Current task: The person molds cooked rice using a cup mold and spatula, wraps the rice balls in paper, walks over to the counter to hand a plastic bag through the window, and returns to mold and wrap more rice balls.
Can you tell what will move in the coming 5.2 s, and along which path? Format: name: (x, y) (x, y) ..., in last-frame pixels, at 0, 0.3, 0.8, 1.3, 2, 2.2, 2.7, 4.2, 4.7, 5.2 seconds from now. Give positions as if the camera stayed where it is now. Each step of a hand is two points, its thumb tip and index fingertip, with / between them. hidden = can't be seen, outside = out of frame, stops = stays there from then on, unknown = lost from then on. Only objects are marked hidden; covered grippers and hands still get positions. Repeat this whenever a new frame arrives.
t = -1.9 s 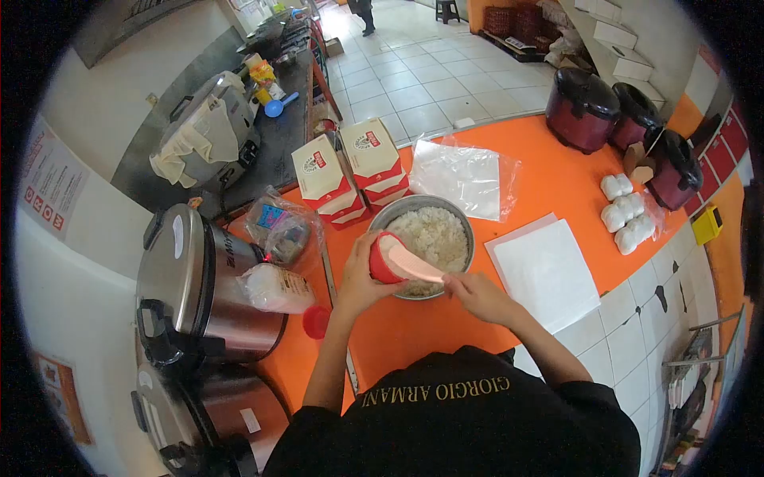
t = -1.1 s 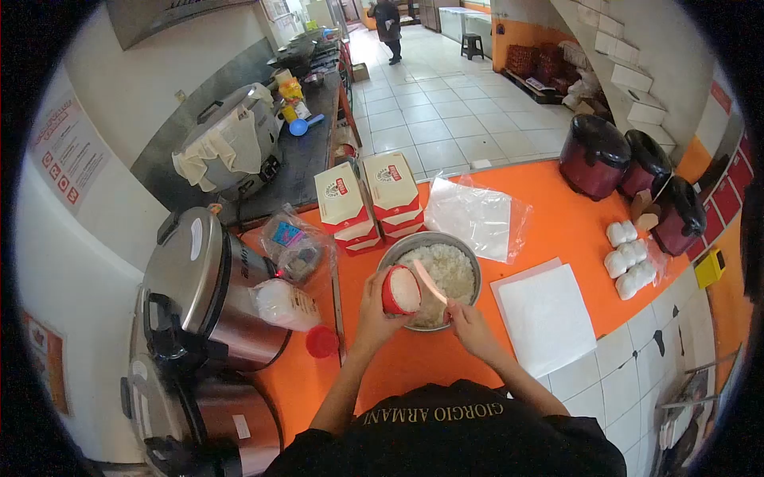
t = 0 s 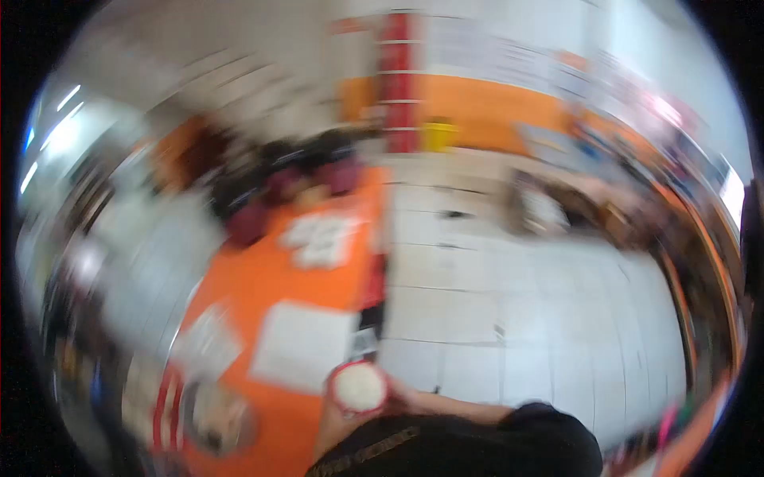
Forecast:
red cup mold: (358, 389) (443, 367) (473, 358) (380, 339) (329, 331) (320, 327) (334, 330) (283, 340) (329, 286) (341, 279)
molded rice ball: (358, 386) (432, 366) (460, 360) (373, 343) (337, 329) (328, 325) (343, 328) hidden (297, 343) (297, 343)
left hand: (385, 419)/(351, 366) (407, 360)/(385, 323) (320, 337)/(299, 325) (324, 349)/(306, 336) (320, 366)/(294, 356) (322, 371)/(297, 362) (315, 374)/(296, 368) (314, 372)/(287, 367) (311, 371)/(292, 368) (338, 364)/(329, 358)
right hand: (368, 366)/(343, 382) (465, 355)/(433, 363) (492, 349)/(465, 349) (400, 323)/(377, 330) (326, 321)/(320, 344) (317, 317)/(312, 340) (333, 313)/(325, 338) (289, 347)/(272, 325) (318, 292)/(322, 269) (343, 293)/(343, 264)

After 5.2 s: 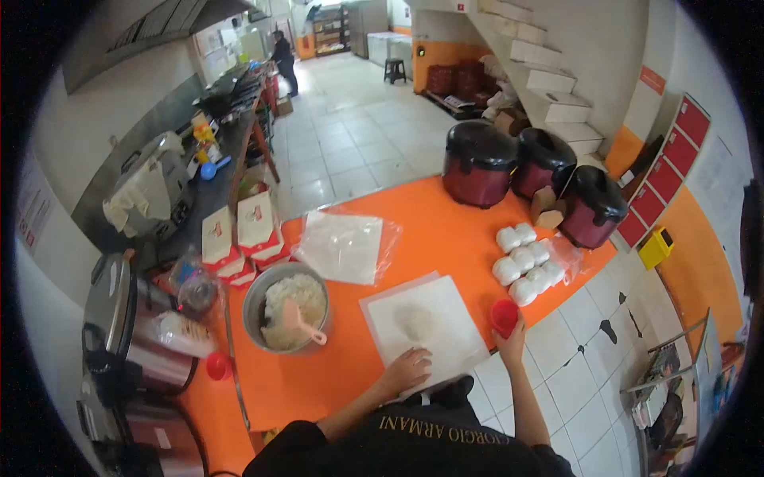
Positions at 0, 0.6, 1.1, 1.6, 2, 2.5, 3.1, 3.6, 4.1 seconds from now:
left hand: (428, 372)/(429, 362) (432, 367)/(431, 359) (438, 377)/(438, 360) (455, 388)/(455, 370) outside outside unknown
right hand: (494, 327)/(519, 306) (494, 363)/(509, 351) (483, 372)/(495, 364) (491, 405)/(504, 400) outside outside outside outside unknown

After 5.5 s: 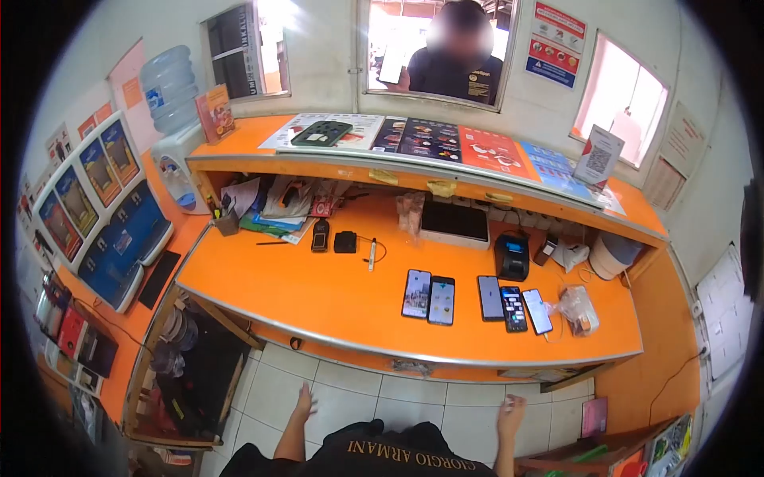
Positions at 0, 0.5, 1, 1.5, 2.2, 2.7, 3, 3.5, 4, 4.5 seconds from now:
plastic bag with food box: (578, 310) (578, 310) (575, 282) (508, 238) (491, 235) (452, 110) (440, 108) (452, 113) hidden hidden
left hand: (304, 380)/(304, 385) (323, 318)/(307, 334) (332, 315)/(306, 320) (496, 251)/(469, 238) (472, 251)/(456, 239) (444, 249)/(438, 239) (387, 303)/(377, 297) (322, 392)/(327, 392) outside outside
right hand: (504, 401)/(509, 393) (573, 314)/(591, 300) (578, 290)/(585, 286) (518, 258)/(522, 255) (502, 250)/(509, 240) (463, 101)/(462, 99) (444, 100)/(445, 96) (412, 123)/(415, 120) (362, 444)/(360, 438) (237, 468)/(234, 462)

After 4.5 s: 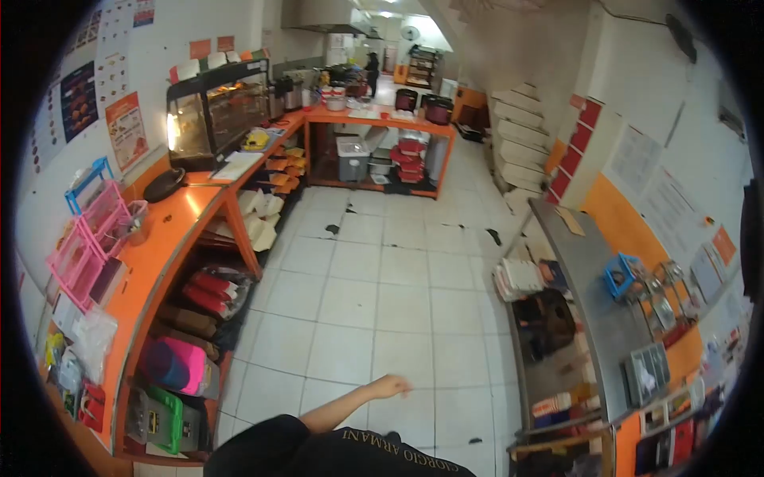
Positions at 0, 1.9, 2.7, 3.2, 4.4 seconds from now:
left hand: (408, 386)/(406, 390) (333, 165)/(331, 169) (351, 122)/(348, 121) (353, 118)/(353, 117) (362, 115)/(363, 112)
right hand: outside (386, 196)/(389, 199) (368, 125)/(369, 126) (368, 125)/(368, 121) (373, 122)/(378, 123)

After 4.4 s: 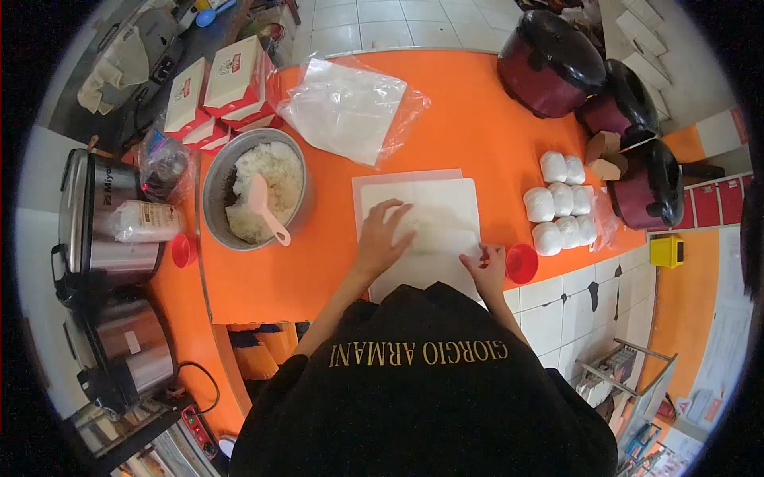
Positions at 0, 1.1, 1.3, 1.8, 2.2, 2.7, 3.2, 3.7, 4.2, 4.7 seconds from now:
white wrapping paper sheet: (419, 227) (421, 217) (421, 213) (421, 231) (421, 229) (416, 214) (436, 236) (514, 253) (513, 150) (516, 162)
left hand: (412, 233)/(408, 202) (425, 227)/(403, 189) (416, 222)/(406, 182) (392, 243)/(399, 236) (390, 241)/(397, 226) (391, 224)/(392, 208) (430, 237)/(424, 227) (496, 249)/(519, 242) (470, 256)/(483, 229) (454, 260)/(461, 247)
right hand: (463, 253)/(480, 244) (447, 177)/(442, 162) (456, 214)/(445, 210) (453, 243)/(446, 236) (453, 242)/(445, 235) (436, 218)/(438, 218) (451, 237)/(443, 234) (545, 254)/(515, 226) (519, 136)/(520, 141) (518, 149)/(520, 139)

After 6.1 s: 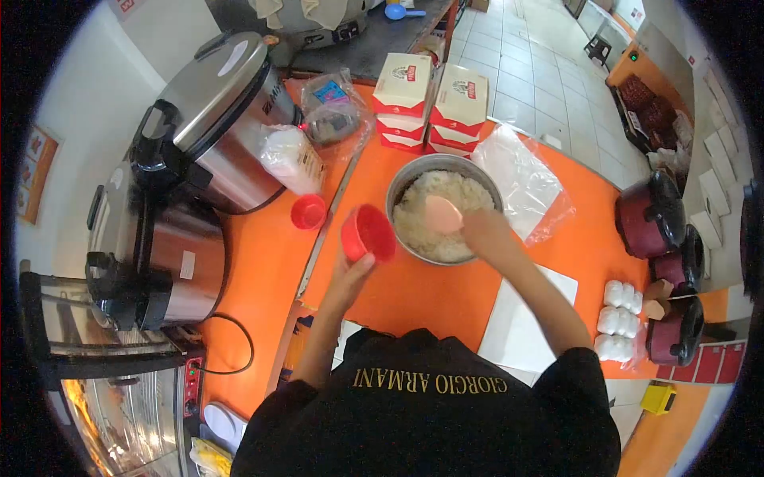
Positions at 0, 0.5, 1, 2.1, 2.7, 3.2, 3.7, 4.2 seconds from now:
red cup mold: (368, 235) (390, 163) (372, 188) (429, 232) (430, 232) (442, 234) stops
pink rice spatula: (446, 216) (431, 228) (429, 240) (447, 248) (455, 225) (475, 233) (453, 237) (445, 235)
left hand: (369, 249)/(361, 219) (410, 171)/(377, 147) (384, 203)/(357, 178) (430, 251)/(428, 205) (428, 259)/(431, 195) (431, 266)/(434, 179) (439, 259)/(448, 191) (434, 258)/(443, 189)
right hand: (460, 225)/(470, 223) (429, 229)/(441, 223) (434, 246)/(439, 233) (451, 252)/(461, 259) (479, 250)/(467, 254) (495, 251)/(476, 274) (476, 265)/(462, 283) (466, 269)/(450, 281)

